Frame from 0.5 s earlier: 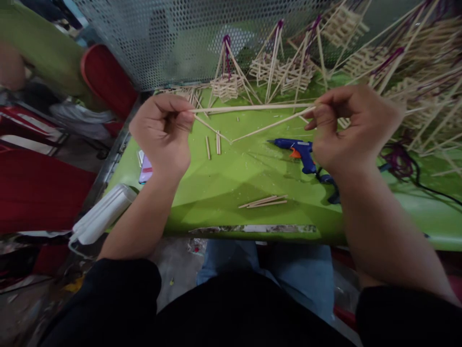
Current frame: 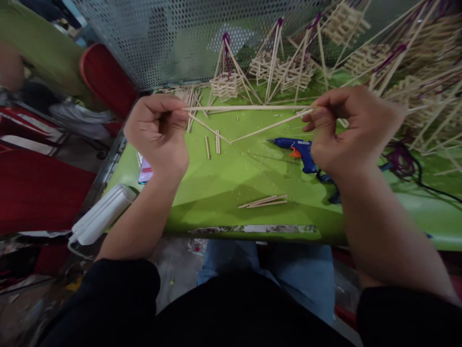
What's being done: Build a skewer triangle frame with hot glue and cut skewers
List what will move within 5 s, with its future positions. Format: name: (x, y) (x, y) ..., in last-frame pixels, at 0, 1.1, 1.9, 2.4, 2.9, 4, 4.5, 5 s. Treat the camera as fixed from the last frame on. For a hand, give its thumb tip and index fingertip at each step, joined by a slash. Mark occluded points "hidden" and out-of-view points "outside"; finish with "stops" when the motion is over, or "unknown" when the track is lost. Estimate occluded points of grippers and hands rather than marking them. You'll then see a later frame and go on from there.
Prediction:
wooden skewer triangle frame: (243, 118) (244, 116) (259, 77) (267, 55) (260, 54) (270, 43) (285, 62) (310, 55)
left hand: (185, 105)/(178, 106) (183, 103)/(157, 91) (227, 144)/(229, 140) (224, 132)/(220, 138) (219, 132)/(214, 137) (232, 134)/(222, 141) (245, 143)/(234, 150) (252, 148)/(248, 154)
right hand: (312, 115)/(306, 113) (322, 108)/(314, 110) (341, 79)/(342, 88) (356, 73)/(346, 86) (329, 86)/(333, 95) (377, 62)/(377, 54) (270, 129)/(270, 125) (265, 137)/(267, 135)

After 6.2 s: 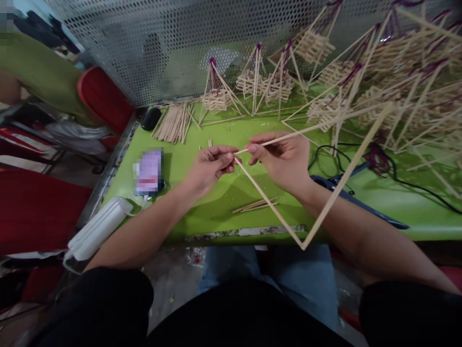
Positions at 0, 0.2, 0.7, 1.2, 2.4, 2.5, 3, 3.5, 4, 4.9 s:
wooden skewer triangle frame: (310, 166) (313, 151) (241, 85) (234, 70) (243, 70) (247, 67) (243, 70) (235, 68) (235, 70) (239, 61)
left hand: (237, 155)/(236, 151) (238, 153)/(235, 160) (188, 116)/(190, 128) (179, 115)/(182, 127) (177, 109)/(177, 131) (166, 110)/(168, 129) (190, 121)/(190, 118) (198, 123)/(194, 131) (196, 125)/(194, 131) (203, 124)/(191, 135)
right hand: (244, 148)/(250, 145) (245, 147)/(251, 144) (286, 103)/(271, 128) (267, 121)/(268, 135) (276, 107)/(281, 125) (278, 105)/(284, 123) (275, 107)/(281, 124) (276, 108)/(274, 116) (273, 116)/(275, 115) (276, 109)/(285, 113)

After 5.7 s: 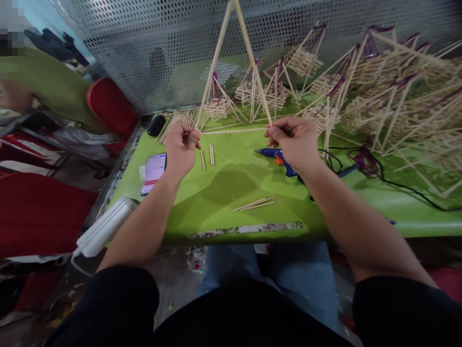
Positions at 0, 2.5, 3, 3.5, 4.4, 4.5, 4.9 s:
wooden skewer triangle frame: (234, 87) hidden (242, 172) stops
left hand: (198, 128)/(193, 137) (187, 150)/(183, 143) (186, 152)/(183, 145) (176, 147)/(173, 150) (183, 145)/(181, 144) (179, 152)/(177, 150) (181, 156)/(175, 149)

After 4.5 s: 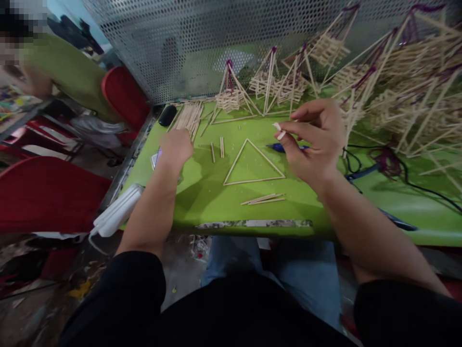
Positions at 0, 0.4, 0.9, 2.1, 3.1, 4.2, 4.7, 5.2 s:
long wooden skewer: hidden hidden (168, 108) (250, 126) (261, 108) (221, 132) (230, 137) (231, 147)
long wooden skewer: (279, 128) (273, 131) (280, 119) (277, 143) (286, 130) (279, 136) (273, 162) (271, 149)
long wooden skewer: (282, 135) (276, 137) (285, 126) (274, 142) (287, 134) (282, 140) (275, 166) (273, 153)
left hand: (189, 143)/(188, 141) (191, 147)/(185, 140) (178, 109)/(177, 108) (235, 140)/(231, 130) (202, 140)/(198, 140) (225, 142)/(198, 99) (235, 148)/(224, 108) (236, 150)/(231, 115)
right hand: (279, 130)/(271, 124) (275, 136)/(266, 132) (277, 131)/(266, 123) (269, 144)/(267, 149) (275, 135)/(276, 140) (274, 149)/(287, 157) (276, 171)/(279, 171) (268, 153)/(273, 157)

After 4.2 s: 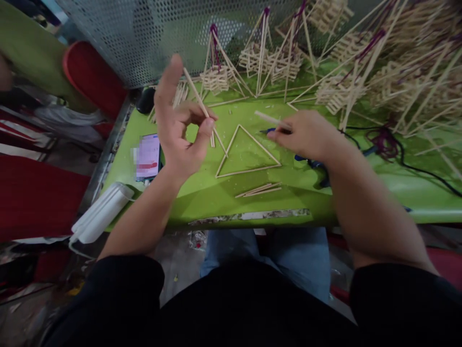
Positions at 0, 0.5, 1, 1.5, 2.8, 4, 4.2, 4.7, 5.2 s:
blue hot glue gun: (278, 133) (278, 133) (278, 133) (278, 133) (278, 133) (278, 133) (278, 133) (293, 136) (295, 92)
long wooden skewer: (207, 116) (219, 122) (221, 134) (223, 134) (227, 135) (225, 135) (225, 135) (226, 139) (228, 137)
long wooden skewer: (274, 120) (267, 150) (268, 135) (259, 114) (246, 119) (277, 95) (266, 148) (281, 167) (281, 167)
long wooden skewer: (277, 124) (270, 154) (270, 139) (270, 112) (249, 122) (273, 99) (265, 151) (273, 177) (273, 177)
left hand: (212, 129)/(172, 71) (226, 135)/(209, 86) (227, 138)/(218, 95) (228, 135)/(227, 104) (237, 128)/(234, 101) (232, 133)/(227, 107) (230, 133)/(226, 115) (235, 136)/(228, 127) (237, 138)/(230, 130)
right hand: (269, 135)/(282, 144) (271, 160)/(274, 159) (263, 139)/(268, 144) (267, 113)/(259, 125) (236, 120)/(237, 121) (266, 124)/(269, 124) (264, 152)/(269, 156) (287, 149)/(309, 148) (301, 105)/(322, 104)

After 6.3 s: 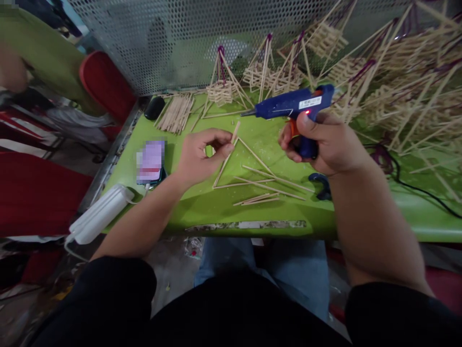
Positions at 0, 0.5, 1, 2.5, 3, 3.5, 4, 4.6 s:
blue hot glue gun: hidden hidden hidden (292, 116) (283, 141) stops
long wooden skewer: (278, 178) (278, 178) (278, 178) (278, 178) (278, 178) (277, 178) (282, 102) (259, 138)
right hand: (292, 112)/(291, 138) (292, 115)/(295, 142) (291, 116)/(298, 140) (279, 122)/(288, 134) (275, 155)/(289, 158) (285, 179)/(288, 181) (264, 131)/(267, 136) (244, 138)/(247, 136)

